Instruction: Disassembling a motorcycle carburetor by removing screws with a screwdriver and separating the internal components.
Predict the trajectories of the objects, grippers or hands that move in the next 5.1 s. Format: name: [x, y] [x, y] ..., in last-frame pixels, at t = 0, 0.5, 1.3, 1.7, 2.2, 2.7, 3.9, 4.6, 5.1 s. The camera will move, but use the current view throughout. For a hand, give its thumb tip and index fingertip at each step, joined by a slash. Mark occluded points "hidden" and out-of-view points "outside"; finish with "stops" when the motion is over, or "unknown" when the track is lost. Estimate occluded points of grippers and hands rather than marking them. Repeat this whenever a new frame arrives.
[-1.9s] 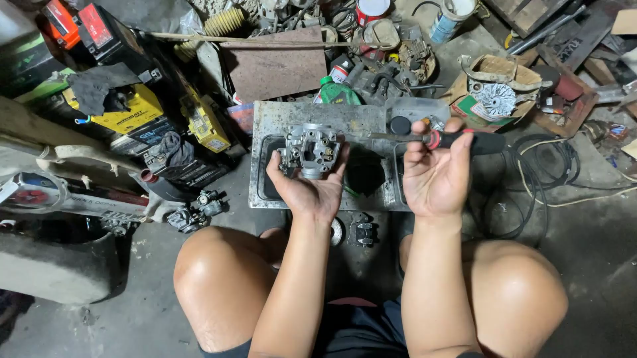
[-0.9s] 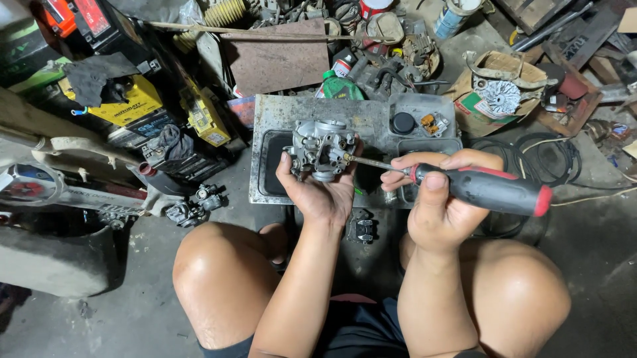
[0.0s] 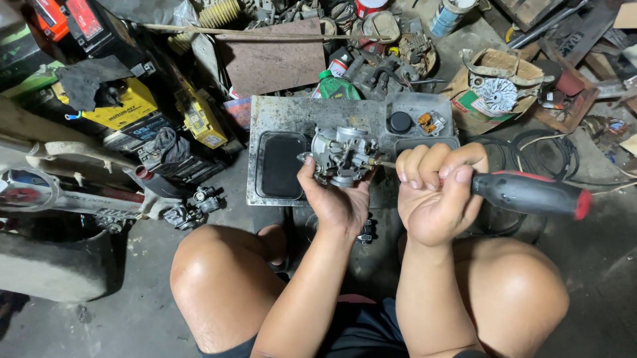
black and red screwdriver: [488, 186] [478, 183] [479, 190] [487, 198] [466, 188] [437, 186] [412, 170] [411, 156] [407, 160]
left hand: [300, 153]/[332, 136] [298, 145]/[329, 141] [303, 150]/[332, 142] [317, 147]/[346, 142] [318, 140]/[349, 144] [295, 134]/[327, 142] [300, 151]/[333, 139] [302, 153]/[334, 142] [316, 153]/[348, 146]
right hand: [470, 165]/[452, 175] [458, 157]/[444, 173] [459, 163]/[446, 182] [460, 171]/[455, 193] [442, 191]/[450, 173] [364, 195]/[421, 174] [392, 174]/[463, 162] [412, 168]/[461, 146] [415, 171]/[437, 143]

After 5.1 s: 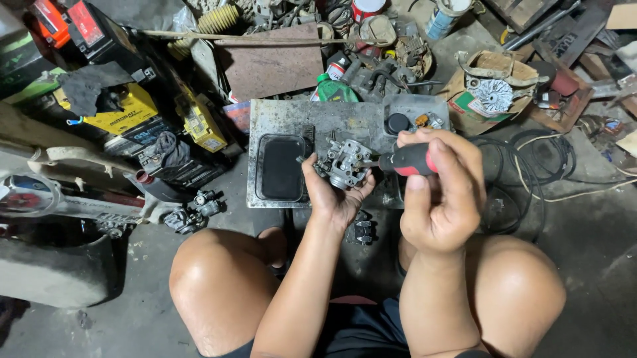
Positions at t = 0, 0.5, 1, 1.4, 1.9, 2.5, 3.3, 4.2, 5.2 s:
black and red screwdriver: [403, 160] [410, 161] [409, 158] [417, 160] [413, 159] [411, 160] [410, 161] [404, 160] [402, 167]
right hand: [411, 171]/[432, 142] [409, 180]/[438, 138] [411, 172]/[441, 142] [427, 180]/[451, 137] [403, 171]/[442, 133] [410, 168]/[454, 129] [409, 165]/[435, 139] [411, 172]/[430, 137] [392, 173]/[418, 145]

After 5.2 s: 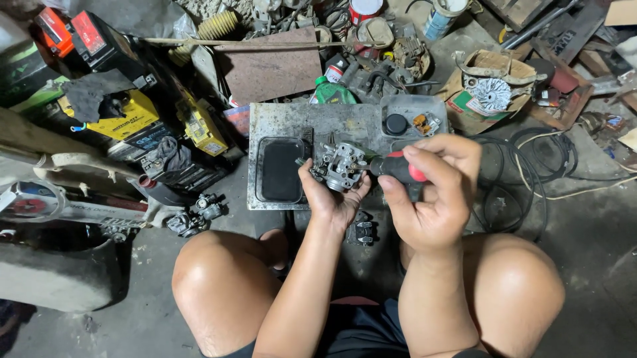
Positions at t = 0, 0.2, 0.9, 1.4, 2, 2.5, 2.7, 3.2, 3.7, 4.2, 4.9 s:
black and red screwdriver: [393, 166] [395, 165] [389, 164] [391, 159] stops
right hand: [384, 173]/[408, 144] [397, 177]/[409, 144] [378, 171]/[397, 150] [402, 169]/[412, 133] [384, 164]/[411, 137] [399, 162]/[453, 125] [418, 169]/[426, 121] [388, 166]/[420, 132] [392, 161]/[431, 121] [394, 164]/[438, 121] [394, 170]/[417, 123]

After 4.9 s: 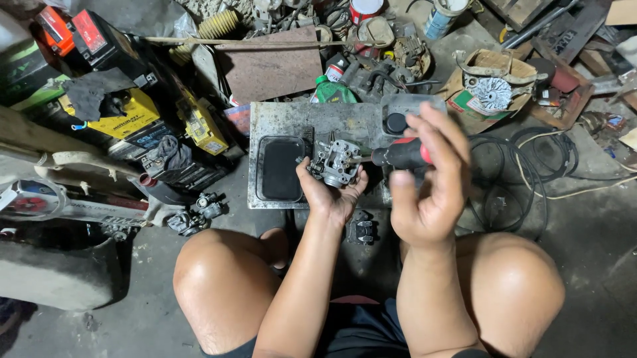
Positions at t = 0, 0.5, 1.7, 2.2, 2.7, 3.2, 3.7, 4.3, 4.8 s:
right hand: [396, 169]/[420, 121] [393, 155]/[425, 120] [394, 164]/[409, 128] [380, 166]/[402, 136] [381, 163]/[409, 137] [396, 160]/[419, 125] [402, 165]/[416, 124] [392, 163]/[416, 124] [381, 160]/[409, 117]

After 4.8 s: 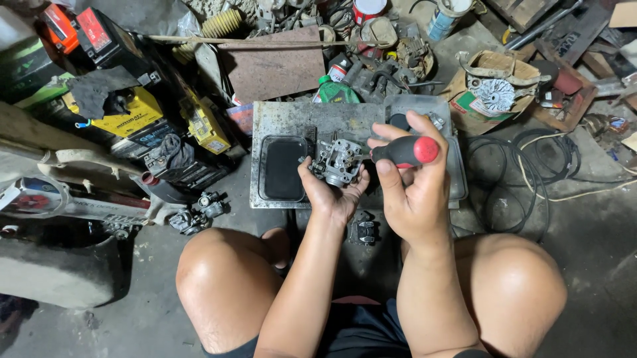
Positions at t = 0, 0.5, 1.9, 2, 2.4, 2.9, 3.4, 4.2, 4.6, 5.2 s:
right hand: [383, 158]/[412, 116] [385, 156]/[414, 115] [395, 152]/[429, 115] [395, 152]/[428, 116] [389, 154]/[426, 120] [387, 154]/[424, 121] [380, 159]/[436, 113] [404, 160]/[416, 122] [410, 159]/[416, 119] [381, 160]/[402, 137]

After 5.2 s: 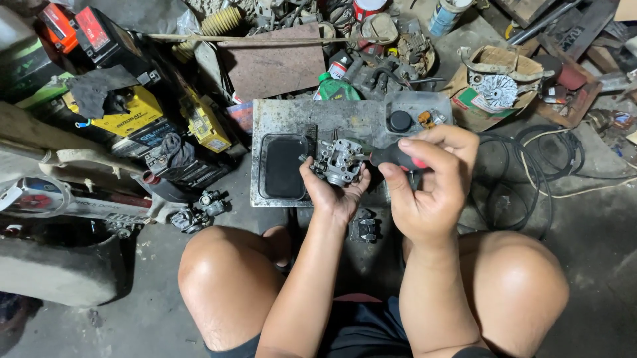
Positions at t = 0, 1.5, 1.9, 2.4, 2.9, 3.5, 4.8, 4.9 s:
right hand: [380, 159]/[402, 136] [400, 158]/[403, 122] [409, 155]/[421, 114] [381, 165]/[391, 131] [380, 160]/[399, 124] [398, 150]/[419, 112] [404, 155]/[434, 107] [392, 154]/[446, 101]

